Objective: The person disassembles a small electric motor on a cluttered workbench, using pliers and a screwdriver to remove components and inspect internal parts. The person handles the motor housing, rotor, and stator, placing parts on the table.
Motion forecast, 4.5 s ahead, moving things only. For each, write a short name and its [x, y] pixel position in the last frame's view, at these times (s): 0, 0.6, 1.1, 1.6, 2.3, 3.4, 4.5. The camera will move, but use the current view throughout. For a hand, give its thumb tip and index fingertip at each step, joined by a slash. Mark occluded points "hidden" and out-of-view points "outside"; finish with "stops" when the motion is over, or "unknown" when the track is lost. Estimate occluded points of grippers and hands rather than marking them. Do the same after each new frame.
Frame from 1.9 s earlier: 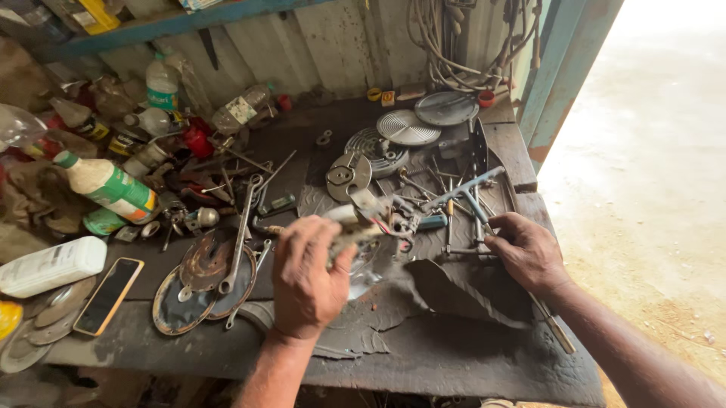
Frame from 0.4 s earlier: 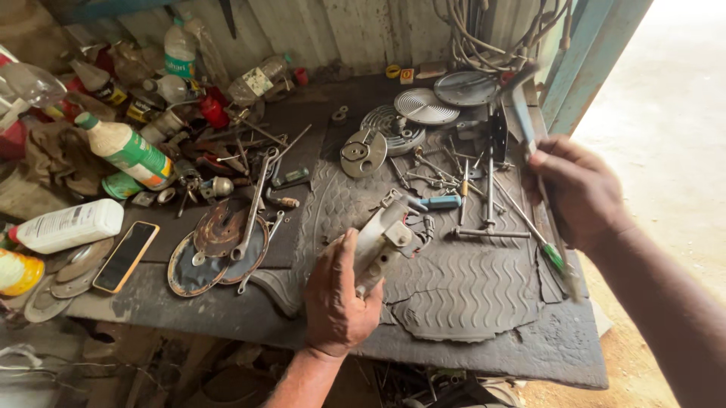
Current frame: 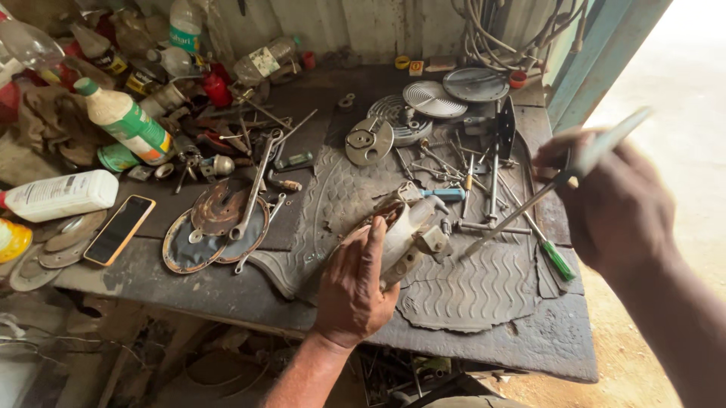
T-handle socket wrench with blue handle: [542, 195] [604, 253] [562, 233] outside outside [610, 298] [517, 250]
round housing half with black interior: [389, 230] [391, 196] [417, 236] [423, 250] [426, 252] [421, 251] [356, 215]
round silver housing half: [408, 256] [404, 216] [467, 258] [467, 281] [466, 284] [460, 287] [421, 272]
left hand: [389, 275]/[373, 224] [417, 210]/[385, 167] [454, 274]/[470, 235] [475, 327]/[464, 264] [453, 321]/[452, 270] [446, 313]/[443, 268] [310, 205]/[329, 197]
right hand: [596, 147]/[566, 150] [706, 316]/[630, 275] [561, 306]/[548, 298] [698, 321]/outside outside/[597, 390] [530, 356]/[536, 342] [513, 324]/[527, 303]

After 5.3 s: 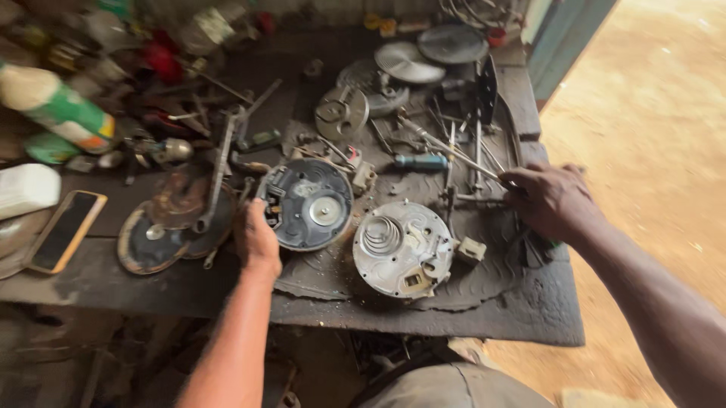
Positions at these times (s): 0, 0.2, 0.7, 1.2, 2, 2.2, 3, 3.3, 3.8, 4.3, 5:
conical coil spring: [380, 235] [380, 235] [380, 235] [380, 235] [380, 235] [380, 235] [380, 235] [380, 235] [380, 235] [235, 176] [209, 193]
small curved grey piece: hidden hidden [451, 270] [508, 259] [480, 284] [471, 284] [501, 273] [497, 277] [498, 276] hidden hidden
left hand: [256, 200]/[267, 205] [261, 202]/[266, 216] [270, 206]/[252, 190] [473, 280]/[470, 245] [465, 271]/[460, 281] [455, 273]/[463, 285] [210, 191]/[202, 189] [224, 187]/[207, 179] [393, 246]/[383, 200] [250, 180]/[228, 154] [450, 241]/[447, 226]
right hand: [509, 195]/[503, 176] [499, 197]/[494, 175] [426, 285]/[418, 246] [539, 249]/[494, 256] [500, 289]/[481, 278] [490, 286]/[479, 284] [501, 266]/[503, 252] stops

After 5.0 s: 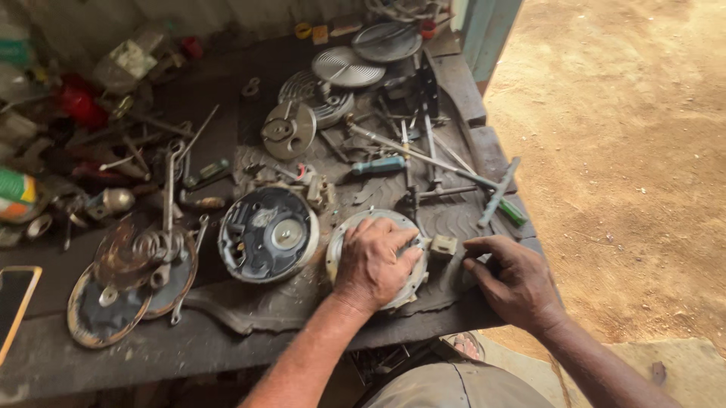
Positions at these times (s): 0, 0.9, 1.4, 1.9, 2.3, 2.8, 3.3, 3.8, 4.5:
left hand: [417, 245]/[411, 231] [361, 236]/[365, 228] [408, 239]/[414, 234] [412, 239]/[405, 236] [357, 225]/[359, 221] [242, 265]/[235, 263] [112, 275]/[107, 270] [137, 279]/[135, 272] [264, 292]/[266, 274]
right hand: [468, 263]/[468, 243] [463, 264]/[462, 244] [464, 264]/[465, 247] [463, 262]/[464, 246] [465, 265]/[465, 249] [466, 266]/[466, 246] [478, 248]/[482, 231] [480, 246]/[487, 234] [414, 253]/[435, 233]

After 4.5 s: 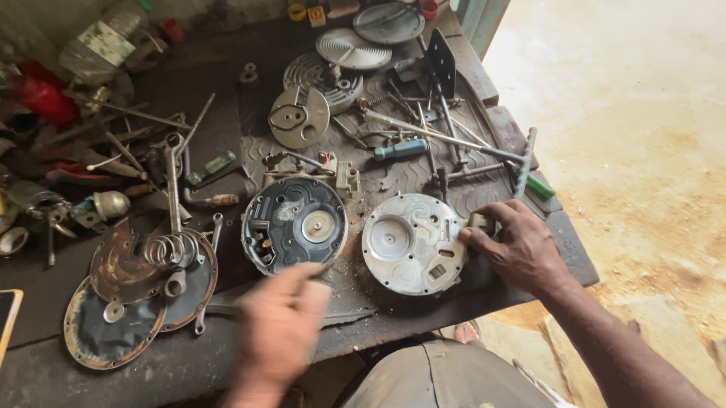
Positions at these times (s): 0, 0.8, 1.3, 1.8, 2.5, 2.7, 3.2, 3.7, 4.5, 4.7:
round silver housing half: [415, 244] [448, 246] [438, 250] [433, 231] [449, 215] [469, 222] [459, 214] [451, 230] [453, 241] [454, 240]
left hand: [316, 290]/[311, 272] [433, 292]/[399, 264] [414, 216]/[396, 208] [424, 201]/[394, 178] [489, 224]/[460, 184] [528, 235]/[496, 199] [508, 220]/[473, 162] [493, 197]/[458, 155] [472, 167]/[461, 172] [464, 162]/[455, 160]
right hand: [462, 235]/[477, 214] [506, 225]/[519, 212] [546, 200]/[522, 233] [503, 229]/[487, 234] [516, 228]/[490, 211] [514, 225]/[495, 188] [490, 252]/[483, 221] [469, 278]/[480, 253] [464, 285]/[484, 262] [464, 287]/[484, 264]

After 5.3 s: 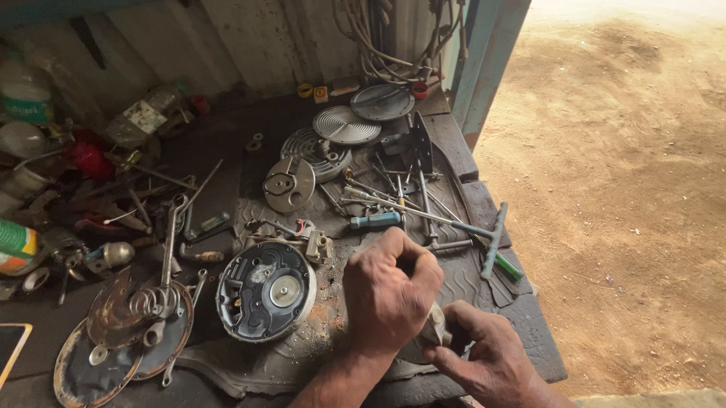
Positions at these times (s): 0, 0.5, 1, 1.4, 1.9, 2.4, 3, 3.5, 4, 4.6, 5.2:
round silver housing half: [420, 317] [424, 302] [387, 303] [390, 308] [390, 312] [390, 312] [390, 312] [390, 312] [402, 303] [438, 335] [463, 344]
red-handled pliers: [102, 226] [102, 226] [102, 226] [102, 226] [102, 226] [104, 201] [107, 173] [538, 308] [612, 330] [554, 365] [562, 378]
left hand: [427, 252]/[420, 262] [471, 280]/[449, 237] [440, 273]/[432, 246] [292, 229]/[288, 217] [129, 195]/[119, 197] [125, 219]/[115, 218] [134, 245]/[133, 224] [509, 317]/[512, 287] [487, 287]/[469, 247] [476, 314]/[446, 287] [484, 338]/[467, 282]
right hand: [428, 352]/[436, 331] [446, 331]/[452, 316] [416, 335]/[443, 327] [429, 335]/[443, 323] [427, 328]/[439, 316] [432, 326]/[441, 316] [448, 319]/[454, 300] [511, 332]/[491, 339] [605, 389]/[582, 354] [578, 407]/[548, 367] outside/[538, 392]

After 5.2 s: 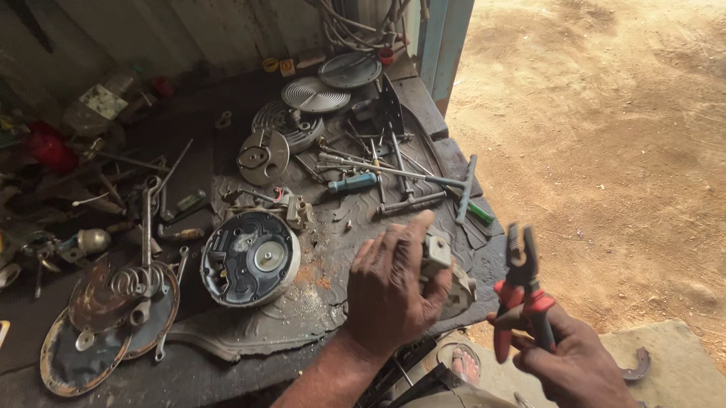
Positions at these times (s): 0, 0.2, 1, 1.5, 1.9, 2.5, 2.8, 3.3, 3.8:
round silver housing half: [431, 278] [435, 278] [439, 282] [442, 282] [441, 282] [438, 284] [440, 298] [398, 277] [354, 328]
red-handled pliers: [523, 297] [509, 285] [518, 281] [521, 281] [517, 282] [521, 264] [524, 233] [528, 149] [444, 265]
left hand: [445, 260]/[424, 210] [454, 270]/[434, 213] [479, 273]/[451, 214] [478, 273]/[448, 213] [472, 266]/[451, 212] [476, 253]/[464, 217] [479, 260]/[488, 231] [436, 269]/[429, 253] [408, 304]/[406, 281]
right hand: [518, 348]/[506, 317] [530, 343]/[503, 302] [541, 329]/[516, 277] [518, 310]/[524, 282] [510, 305]/[524, 266] [537, 281]/[525, 248] [516, 232]/[531, 198] [538, 157]/[534, 125] [444, 278]/[450, 256]

